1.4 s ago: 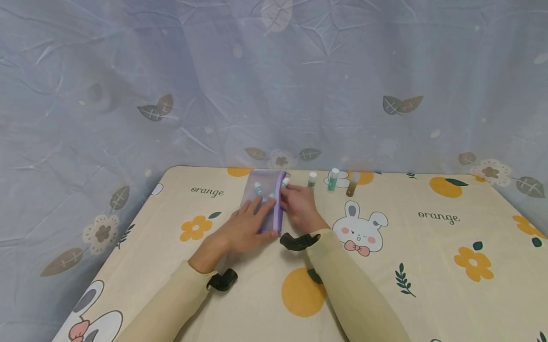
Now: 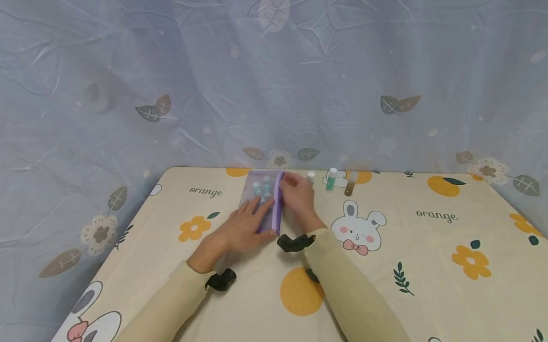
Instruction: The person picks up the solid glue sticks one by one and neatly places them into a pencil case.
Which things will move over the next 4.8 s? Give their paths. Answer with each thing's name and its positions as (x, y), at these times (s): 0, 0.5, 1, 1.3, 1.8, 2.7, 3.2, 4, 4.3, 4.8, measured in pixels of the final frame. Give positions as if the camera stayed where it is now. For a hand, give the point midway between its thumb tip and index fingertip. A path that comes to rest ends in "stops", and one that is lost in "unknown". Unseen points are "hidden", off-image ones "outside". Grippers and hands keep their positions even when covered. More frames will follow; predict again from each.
right hand: (282, 176) (278, 167) (285, 157) (289, 155) (296, 151) (339, 143) (361, 142) (363, 149) (359, 156) (353, 167)

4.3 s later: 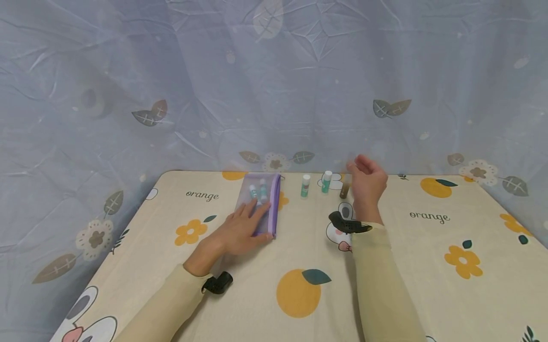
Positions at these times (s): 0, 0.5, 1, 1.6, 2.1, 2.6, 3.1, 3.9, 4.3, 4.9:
brown glue stick with clear cap: (345, 187) (345, 187) (345, 185) (347, 185) (348, 184) (347, 184) (348, 184) (350, 182) (351, 176) (353, 171)
right hand: (353, 158) (348, 169) (345, 176) (347, 178) (348, 179) (348, 179) (348, 179) (352, 175) (352, 170) (353, 162)

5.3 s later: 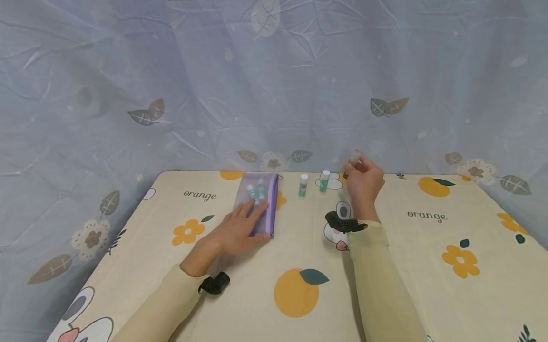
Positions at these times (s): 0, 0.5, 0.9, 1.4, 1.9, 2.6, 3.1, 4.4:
brown glue stick with clear cap: (350, 165) (349, 163) (348, 163) (340, 161) (334, 158) (315, 157) (303, 158) (287, 163)
right hand: (351, 156) (350, 153) (348, 156) (339, 154) (335, 150) (316, 150) (302, 151) (286, 157)

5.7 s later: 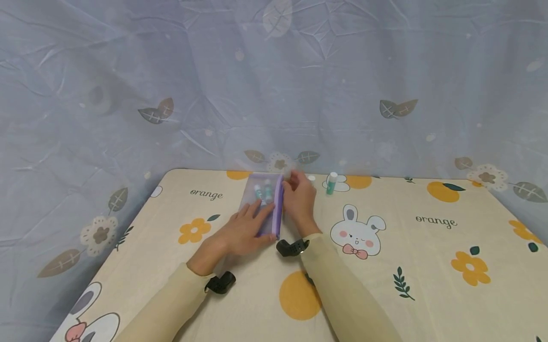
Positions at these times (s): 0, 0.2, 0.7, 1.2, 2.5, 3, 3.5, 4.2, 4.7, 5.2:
right hand: (286, 175) (286, 177) (285, 181) (285, 181) (287, 184) (281, 186) (278, 187) (281, 184) (281, 176) (283, 164)

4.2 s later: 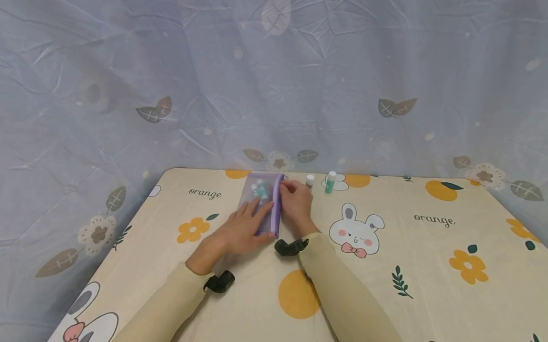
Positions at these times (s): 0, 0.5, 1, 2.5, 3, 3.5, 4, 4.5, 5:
right hand: (280, 183) (280, 175) (282, 163) (318, 147) (335, 145) (340, 147) (336, 158) (332, 168) (329, 175)

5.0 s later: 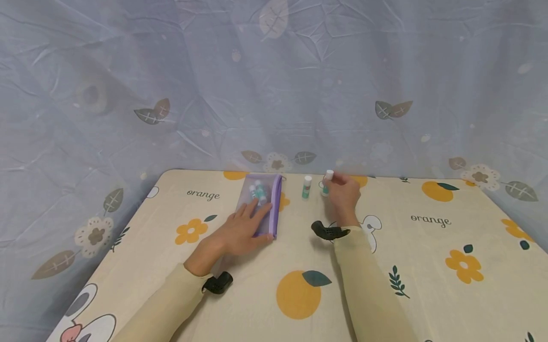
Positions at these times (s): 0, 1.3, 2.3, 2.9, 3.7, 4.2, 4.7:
green glue stick with white cap: (327, 181) (330, 176) (330, 165) (329, 165) (328, 165) (324, 163) (315, 160)
right hand: (327, 176) (328, 174) (329, 163) (328, 163) (327, 162) (323, 161) (315, 158)

